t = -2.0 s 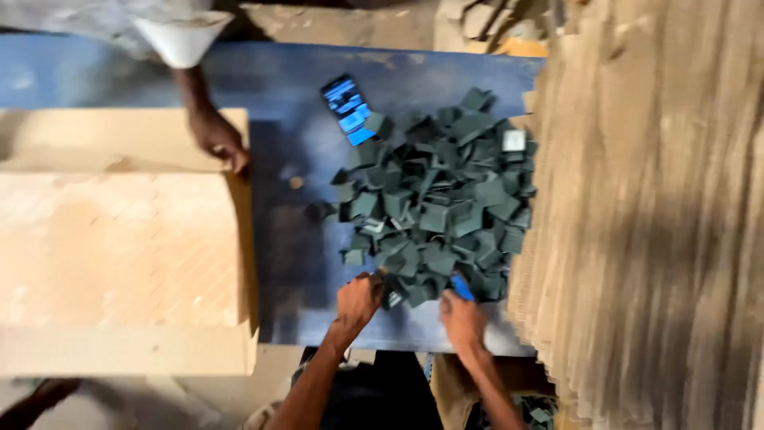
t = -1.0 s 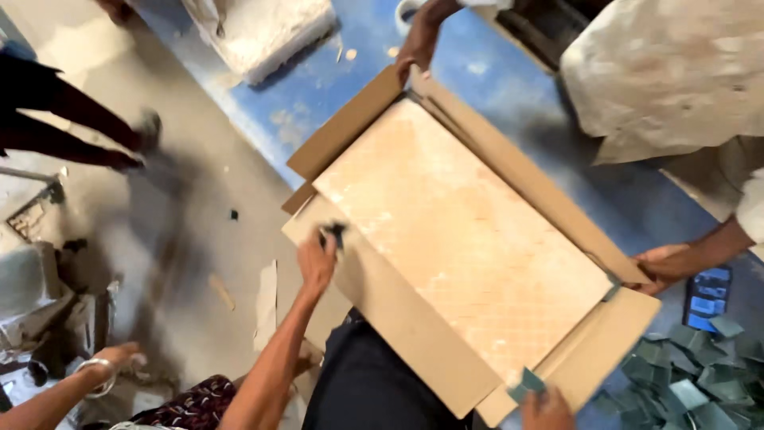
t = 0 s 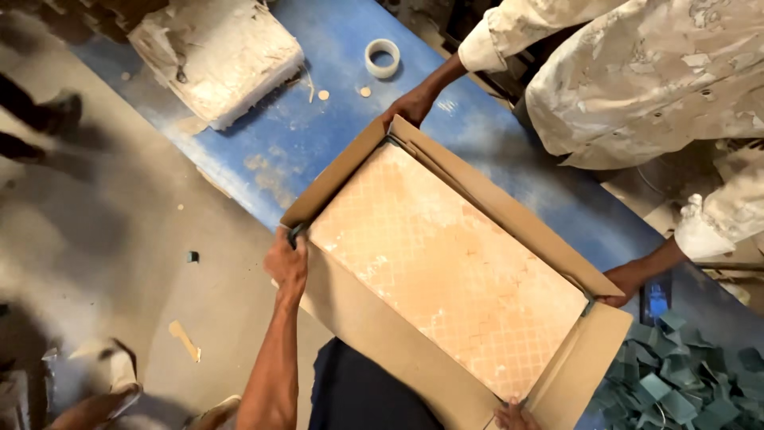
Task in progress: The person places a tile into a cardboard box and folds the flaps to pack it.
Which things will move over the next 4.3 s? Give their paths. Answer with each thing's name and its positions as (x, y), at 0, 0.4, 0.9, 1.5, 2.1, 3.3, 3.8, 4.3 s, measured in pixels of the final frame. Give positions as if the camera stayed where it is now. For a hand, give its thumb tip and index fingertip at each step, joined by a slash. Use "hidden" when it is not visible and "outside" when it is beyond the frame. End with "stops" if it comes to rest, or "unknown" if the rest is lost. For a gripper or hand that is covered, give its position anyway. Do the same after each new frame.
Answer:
brown and yellow cardboard box: (451, 275) (438, 273) (440, 258) (448, 281) (427, 269) hidden (590, 198) hidden
left hand: (299, 234)/(287, 229) (296, 232)/(299, 237) (304, 232)/(292, 233) (336, 250)/(332, 228) (318, 249)/(297, 246) unknown
right hand: (511, 392)/(506, 406) (508, 395)/(501, 390) (515, 398)/(518, 414) (521, 388)/(530, 377) (514, 387)/(505, 390) outside outside unknown

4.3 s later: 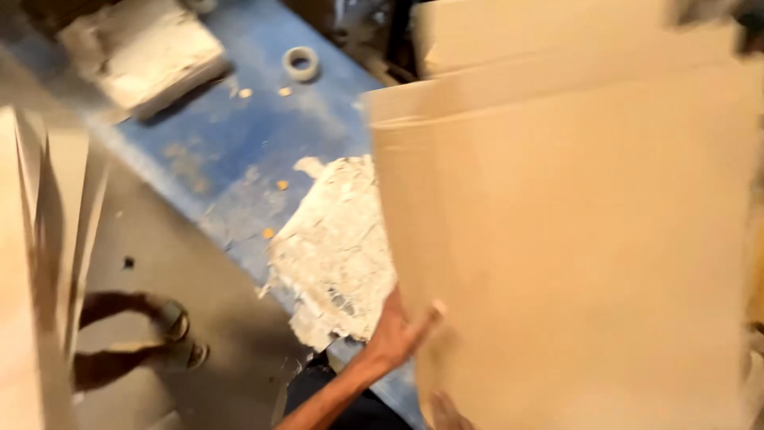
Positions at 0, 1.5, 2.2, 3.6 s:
brown and yellow cardboard box: (573, 239) (349, 231) (373, 224) (352, 237)
left hand: (433, 315)/(416, 269) (395, 280)/(386, 274) (468, 307)/(455, 296) outside

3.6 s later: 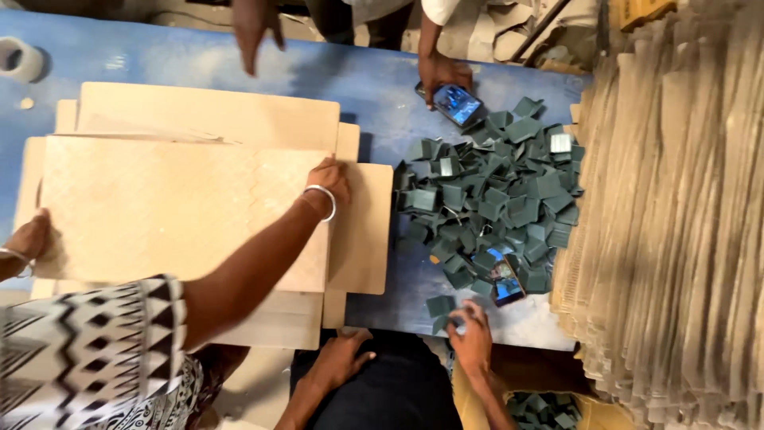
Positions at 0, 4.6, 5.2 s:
brown and yellow cardboard box: (203, 213) (198, 241) (189, 241)
left hand: (373, 356)/(370, 338) (107, 295)/(82, 270) (87, 280)/(65, 291)
right hand: (453, 322)/(456, 312) (353, 324)/(373, 292) (379, 294)/(384, 291)

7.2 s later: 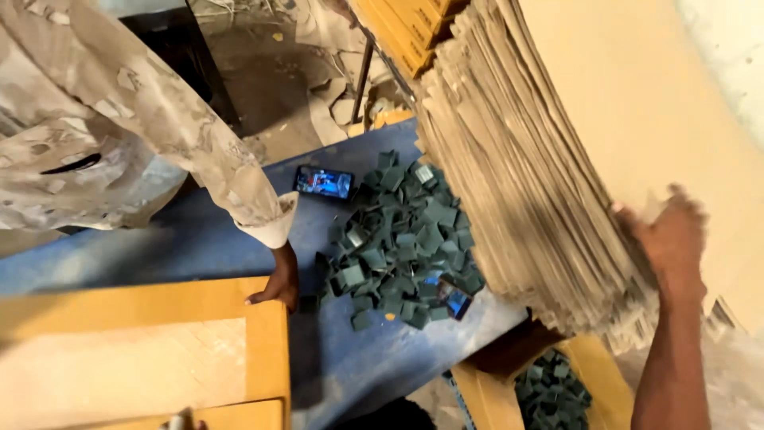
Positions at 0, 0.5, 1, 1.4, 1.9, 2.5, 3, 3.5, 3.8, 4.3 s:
brown and yellow cardboard box: (8, 243) outside outside outside outside hidden hidden hidden hidden hidden
brown and yellow cardboard box: (657, 131) (628, 85) (317, 186) outside outside outside outside stops
right hand: (612, 212)/(664, 197) (641, 213)/(659, 206) (369, 406)/(370, 392) outside outside/(229, 415) (323, 389)/(324, 359) (455, 364)/(452, 352) (387, 336)/(394, 329) (392, 348)/(397, 339) (398, 351)/(400, 355)

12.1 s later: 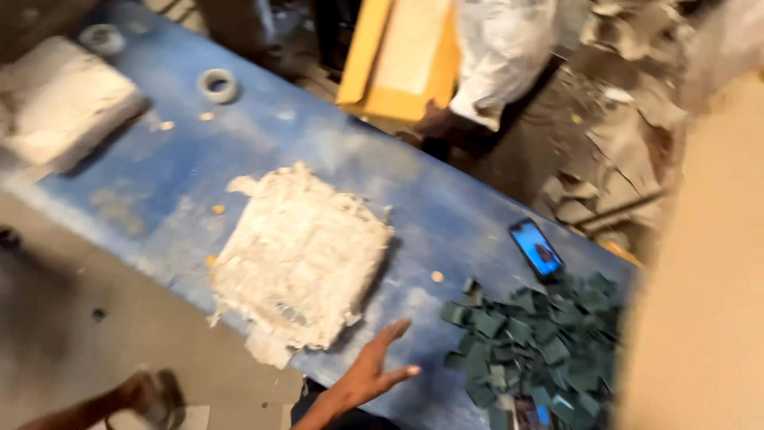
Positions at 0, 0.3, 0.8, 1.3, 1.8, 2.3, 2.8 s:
flat brown cardboard box blank: hidden (394, 199) (284, 248) (283, 246) (253, 217) (266, 210) (255, 224)
left hand: (416, 371)/(406, 321) (302, 296)/(302, 317) (205, 334)/(215, 331) (225, 328)/(214, 345) (263, 343)/(227, 327) (270, 362)/(246, 346) (258, 388)/(247, 386)

